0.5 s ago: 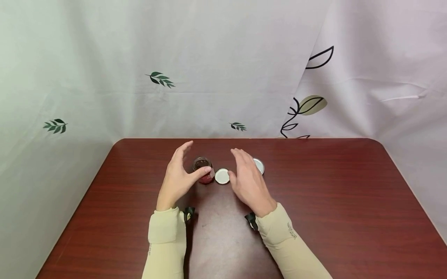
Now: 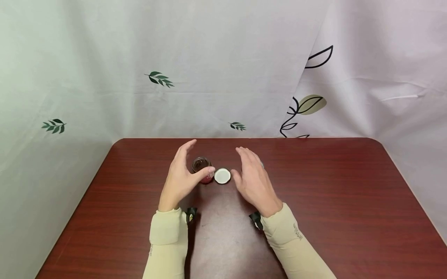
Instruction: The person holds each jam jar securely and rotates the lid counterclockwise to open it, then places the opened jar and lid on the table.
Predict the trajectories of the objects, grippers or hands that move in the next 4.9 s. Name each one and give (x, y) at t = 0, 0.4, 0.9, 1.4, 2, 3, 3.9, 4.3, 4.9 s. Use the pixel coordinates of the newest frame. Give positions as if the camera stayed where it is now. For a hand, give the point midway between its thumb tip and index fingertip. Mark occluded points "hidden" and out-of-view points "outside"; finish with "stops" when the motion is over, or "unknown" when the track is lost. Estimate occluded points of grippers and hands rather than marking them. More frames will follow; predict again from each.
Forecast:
left hand: (201, 154) (206, 155) (216, 158) (229, 162) (238, 166) (242, 170) (246, 171) stops
right hand: (232, 160) (239, 159) (245, 159) (248, 159) (248, 160) (248, 163) stops

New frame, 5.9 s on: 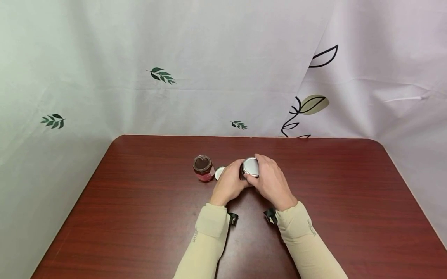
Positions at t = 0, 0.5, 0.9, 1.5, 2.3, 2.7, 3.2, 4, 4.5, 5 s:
left hand: (247, 173) (247, 170) (248, 168) (249, 166) stops

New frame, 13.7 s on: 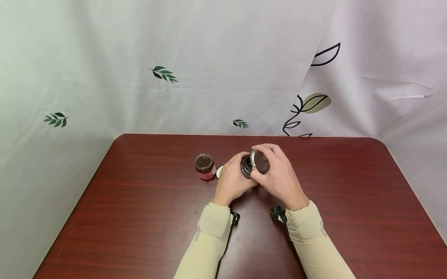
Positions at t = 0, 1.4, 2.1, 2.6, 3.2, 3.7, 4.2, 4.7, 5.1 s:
silver metal jar lid: (261, 161) (267, 159) (271, 161) (273, 162) (274, 162) (273, 164) (274, 165) stops
right hand: (252, 160) (260, 158) (264, 160) (265, 161) (269, 162) (267, 163) (270, 165) stops

